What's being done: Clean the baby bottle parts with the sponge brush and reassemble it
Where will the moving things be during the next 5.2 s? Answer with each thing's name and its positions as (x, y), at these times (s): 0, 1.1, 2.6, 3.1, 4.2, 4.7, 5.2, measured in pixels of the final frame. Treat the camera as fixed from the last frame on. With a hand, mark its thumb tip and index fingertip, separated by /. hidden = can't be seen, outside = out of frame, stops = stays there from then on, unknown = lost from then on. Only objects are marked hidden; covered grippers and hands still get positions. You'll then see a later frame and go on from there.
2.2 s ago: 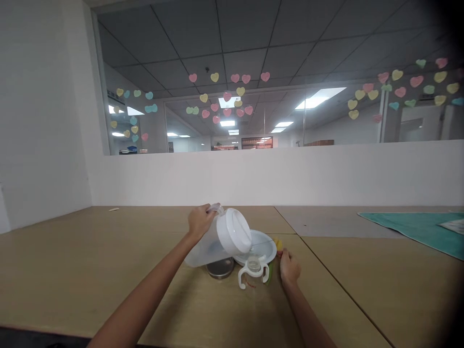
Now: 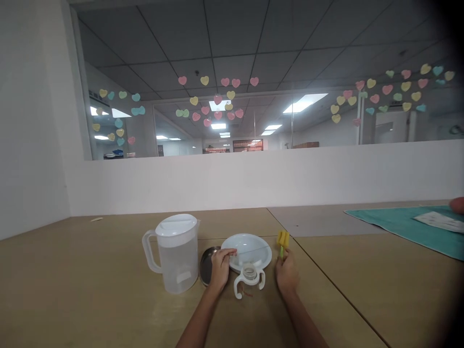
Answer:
yellow sponge brush with green handle: (283, 248) (257, 248) (262, 246) (262, 242) (257, 244) (254, 253) (254, 256)
thin bottle straw with white end: hidden (226, 257) (216, 247) hidden (208, 268) stops
left hand: (228, 252)/(237, 251) (230, 254)/(231, 252) (215, 248)/(215, 248) (218, 260)/(221, 258) (231, 256)/(227, 249) (232, 259)/(230, 247) (228, 253)/(224, 244)
right hand: (281, 255)/(285, 247) (268, 261)/(265, 256) (276, 259)/(274, 251) (272, 254)/(269, 251) (277, 249)/(277, 248) (272, 253)/(273, 250) (272, 255)/(272, 252)

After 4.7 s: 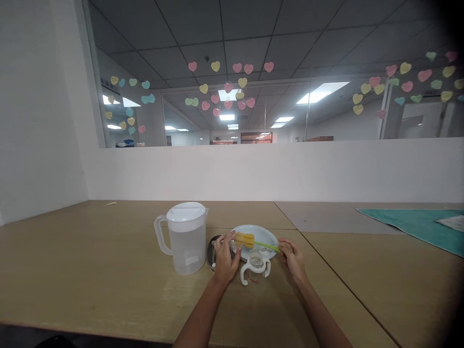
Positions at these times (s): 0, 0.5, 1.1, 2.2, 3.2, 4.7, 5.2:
yellow sponge brush with green handle: (260, 244) (259, 246) (267, 243) (276, 243) (269, 246) (272, 247) (263, 250)
white bottle collar ring: hidden hidden (265, 251) (265, 251) hidden hidden (237, 249)
clear bottle nipple: (234, 244) (234, 242) (221, 243) stops
left hand: (238, 248)/(236, 237) (234, 242)/(231, 233) (222, 247)/(224, 241) (241, 243)/(245, 241) (239, 242)/(238, 240) (227, 246)/(228, 238) (239, 251)/(241, 243)
right hand: (278, 245)/(279, 242) (278, 247)/(278, 244) (287, 243)/(288, 245) (297, 248)/(295, 247) (291, 246)/(290, 246) (288, 249)/(286, 247) (286, 248)/(284, 245)

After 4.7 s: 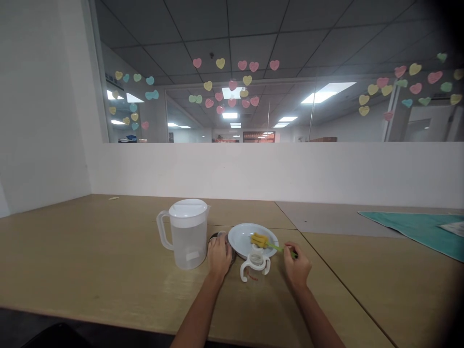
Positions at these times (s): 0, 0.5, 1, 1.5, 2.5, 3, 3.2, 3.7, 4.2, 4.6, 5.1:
yellow sponge brush with green handle: (272, 246) (263, 248) (263, 247) (263, 246) (268, 242) (270, 243) (270, 244) (269, 243) (270, 243) (275, 229) (266, 234)
clear baby bottle with white handles: (255, 267) (255, 267) (255, 267) (255, 267) (255, 267) (255, 267) (255, 267) (255, 267) (261, 268) (237, 246) (230, 242)
white bottle collar ring: hidden (238, 246) (240, 245) (240, 246) (241, 240) (225, 244) (226, 244) (226, 247) (227, 251) stops
left hand: (227, 243)/(228, 235) (239, 248)/(241, 241) (243, 251)/(246, 240) (244, 251)/(246, 245) (240, 247)/(240, 241) (224, 247)/(227, 241) (226, 247)/(228, 242) (228, 244)/(231, 244) (267, 277)/(261, 255) (243, 250)/(236, 238) (238, 244)/(237, 233)

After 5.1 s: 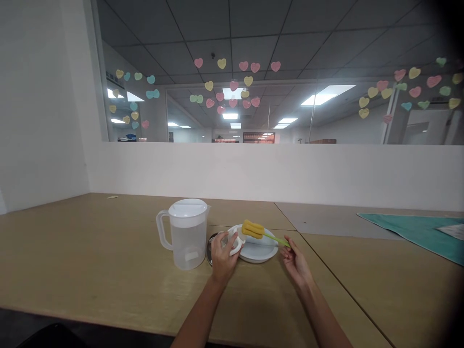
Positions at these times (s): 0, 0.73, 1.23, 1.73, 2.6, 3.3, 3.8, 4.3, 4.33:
yellow sponge brush with green handle: (266, 235) (272, 244) (277, 246) (276, 249) (276, 254) (272, 259) stops
clear baby bottle with white handles: (230, 243) (237, 247) (241, 245) (231, 242) (269, 275) (254, 270) (258, 270) stops
left hand: (238, 245)/(236, 233) (246, 252)/(252, 247) (244, 249)/(256, 246) (237, 244)/(233, 230) (266, 285)/(270, 266) (249, 273)/(250, 248) (220, 246)/(220, 245) (221, 245)/(220, 253) (221, 245)/(220, 251)
right hand: (288, 239)/(286, 237) (300, 236)/(290, 243) (307, 242)/(299, 248) unknown

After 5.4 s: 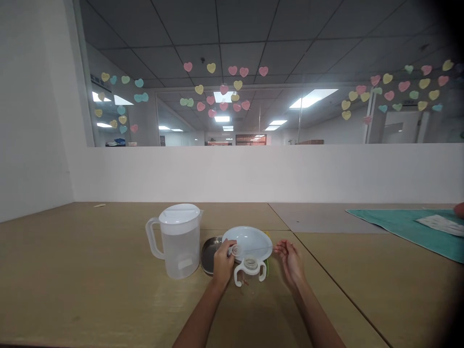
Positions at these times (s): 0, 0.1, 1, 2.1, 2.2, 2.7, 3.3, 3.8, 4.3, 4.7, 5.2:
thin bottle straw with white end: (233, 249) (233, 249) (235, 246) (252, 243) (252, 240) (250, 245) (249, 244) hidden hidden hidden hidden
thin wire straw brush: (255, 246) (255, 246) (258, 243) (261, 244) (263, 240) (263, 243) (263, 243) (272, 250) (271, 249) stops
left hand: (233, 249)/(236, 244) (234, 248)/(238, 244) (235, 248)/(238, 243) (251, 243)/(255, 242) (254, 242)/(258, 240) (250, 244)/(254, 243) (253, 248)/(255, 248) (255, 248)/(256, 249) (256, 250)/(257, 251) (247, 247)/(250, 246) (238, 246)/(242, 246)
right hand: (286, 239)/(283, 241) (292, 238)/(290, 243) (287, 236)/(283, 239) (272, 240)/(267, 245) (271, 239)/(265, 240) (271, 240)/(265, 242) (274, 240)/(268, 245) (290, 241)/(283, 246) (301, 247)/(293, 251) (310, 252)/(302, 256) (293, 243)/(287, 245)

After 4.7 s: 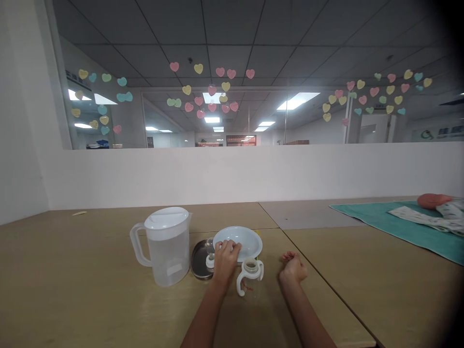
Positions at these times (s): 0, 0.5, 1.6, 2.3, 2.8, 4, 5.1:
clear baby bottle with white handles: (250, 277) (250, 277) (250, 277) (250, 277) (250, 277) (250, 277) (239, 276)
white bottle collar ring: (211, 260) (211, 260) (211, 260) (212, 260) (212, 260) (266, 255) (241, 260)
thin bottle straw with white end: hidden hidden (239, 240) (224, 260) hidden (232, 246) hidden
clear bottle nipple: hidden hidden hidden hidden (208, 245) (259, 244) (243, 251)
thin wire straw brush: (258, 248) (256, 247) (253, 247) (246, 250) (248, 248) hidden hidden
left hand: (238, 248)/(241, 247) (229, 247)/(233, 248) (243, 236)/(244, 235) (232, 255)/(234, 255) (209, 255)/(212, 255) (235, 252)/(236, 242) (244, 277)/(238, 252)
right hand: (297, 249)/(290, 253) (281, 241)/(276, 244) (263, 248)/(259, 249) (258, 250)/(255, 253) (268, 248)/(264, 249) (257, 249)/(258, 243) (242, 260)/(240, 251)

